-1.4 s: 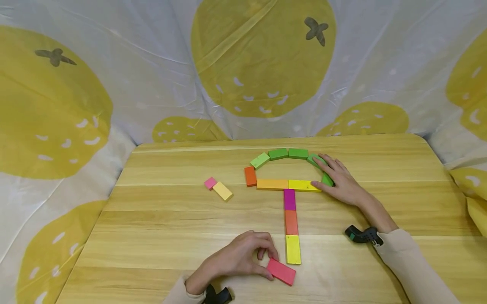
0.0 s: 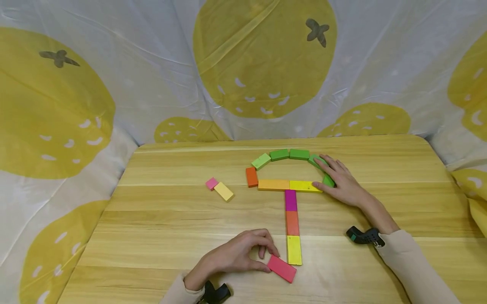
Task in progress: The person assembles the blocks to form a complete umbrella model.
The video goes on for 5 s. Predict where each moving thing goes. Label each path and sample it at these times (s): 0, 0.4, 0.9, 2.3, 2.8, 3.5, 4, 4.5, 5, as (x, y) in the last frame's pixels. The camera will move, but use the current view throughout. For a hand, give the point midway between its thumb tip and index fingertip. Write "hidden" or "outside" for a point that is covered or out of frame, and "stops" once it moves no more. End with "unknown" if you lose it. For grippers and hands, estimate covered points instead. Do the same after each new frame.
pale yellow rectangular block: (224, 192) (224, 192) (224, 192) (261, 245) stops
left hand: (269, 267) (265, 255) (230, 194) (258, 249) (256, 251) (257, 252) (243, 220) (207, 186) (204, 187)

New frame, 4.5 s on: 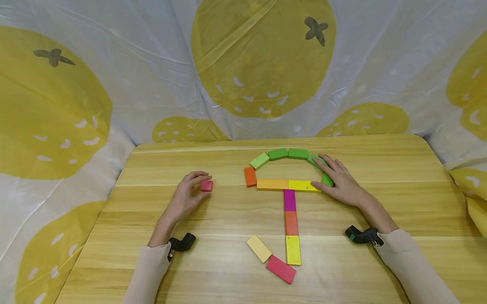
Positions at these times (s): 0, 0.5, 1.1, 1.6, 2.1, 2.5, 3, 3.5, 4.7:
small pink square block: (206, 186) (208, 186) (210, 189) (215, 196) (230, 209) (244, 225) (246, 226) (246, 228) (247, 231)
left hand: (205, 186) (203, 187) (206, 191) (211, 198) (226, 212) (241, 227) (242, 228) (242, 230) (242, 225)

